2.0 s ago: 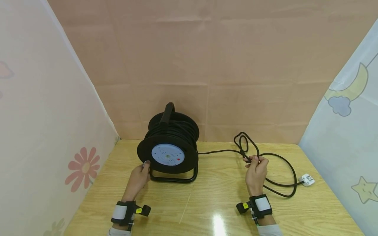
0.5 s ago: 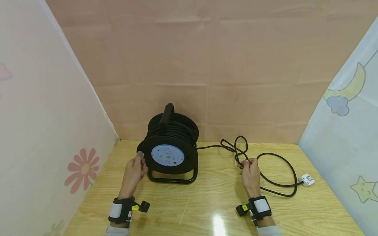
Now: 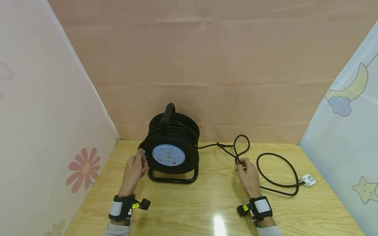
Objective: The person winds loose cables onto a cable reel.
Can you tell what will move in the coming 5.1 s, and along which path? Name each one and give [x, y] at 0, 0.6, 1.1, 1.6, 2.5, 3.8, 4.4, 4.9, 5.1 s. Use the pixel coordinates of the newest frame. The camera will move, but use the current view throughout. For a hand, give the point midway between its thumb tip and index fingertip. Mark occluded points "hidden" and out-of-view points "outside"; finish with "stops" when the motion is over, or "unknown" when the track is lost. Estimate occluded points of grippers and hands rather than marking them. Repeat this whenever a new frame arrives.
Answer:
left hand: [144, 157] [144, 157] [145, 156] [146, 154] [150, 150] [153, 150] [159, 150] [162, 149] [163, 149]
right hand: [243, 162] [228, 165] [220, 165] [219, 167] [219, 159] [215, 158] [217, 154] [220, 150] [219, 151]

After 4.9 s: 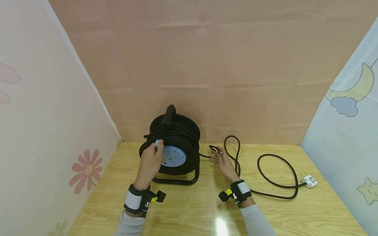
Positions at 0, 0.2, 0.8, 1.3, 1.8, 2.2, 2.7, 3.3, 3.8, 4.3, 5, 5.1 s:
left hand: [163, 150] [163, 150] [166, 149] [167, 150] [172, 151] [175, 152] [180, 152] [186, 154] [192, 158] [198, 164] [200, 171] [200, 172]
right hand: [221, 151] [220, 152] [213, 158] [211, 156] [216, 151] [223, 149] [223, 150] [226, 153] [227, 155] [223, 157] [217, 161] [217, 161]

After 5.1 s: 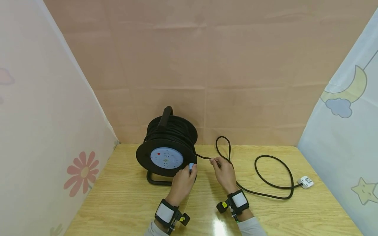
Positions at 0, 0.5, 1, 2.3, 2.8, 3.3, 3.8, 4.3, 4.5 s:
left hand: [197, 173] [196, 176] [191, 179] [182, 182] [180, 183] [177, 183] [177, 183] [173, 183] [173, 183]
right hand: [214, 163] [212, 165] [213, 168] [226, 170] [230, 167] [230, 167] [233, 164] [232, 164] [230, 166]

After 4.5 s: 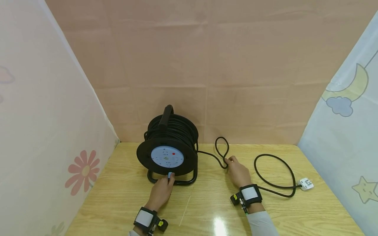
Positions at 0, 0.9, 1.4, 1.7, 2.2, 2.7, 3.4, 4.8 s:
black cable with white plug: [256, 167] [256, 167] [256, 167] [255, 167] [255, 166] [259, 172] [262, 176] [256, 166]
left hand: [174, 182] [175, 182] [174, 182] [172, 182] [171, 182] [171, 182] [164, 179] [148, 172]
right hand: [230, 165] [225, 163] [230, 161] [232, 164] [233, 165] [237, 165] [248, 160] [241, 158]

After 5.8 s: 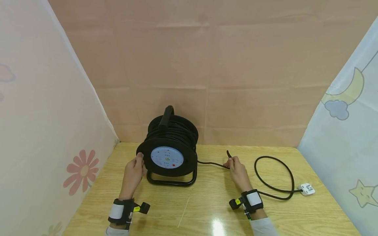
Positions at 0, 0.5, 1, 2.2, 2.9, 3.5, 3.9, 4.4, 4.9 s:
left hand: [142, 163] [143, 159] [146, 156] [155, 152] [162, 151] [171, 151] [175, 152] [179, 153] [181, 154]
right hand: [232, 162] [226, 163] [226, 162] [226, 160] [229, 159] [227, 163] [223, 166] [221, 170] [221, 171]

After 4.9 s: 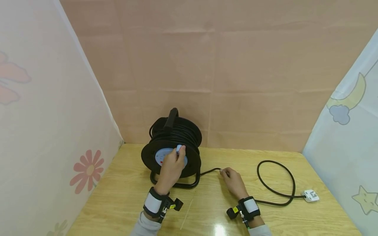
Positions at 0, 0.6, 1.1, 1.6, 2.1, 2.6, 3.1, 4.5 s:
black cable with white plug: [260, 178] [260, 178] [260, 178] [260, 178] [260, 179] [260, 179] [259, 178] [253, 180]
left hand: [185, 155] [189, 157] [196, 162] [199, 165] [200, 167] [203, 170] [204, 173] [197, 182]
right hand: [224, 174] [224, 175] [223, 177] [221, 175] [221, 176] [221, 177] [220, 178] [219, 186]

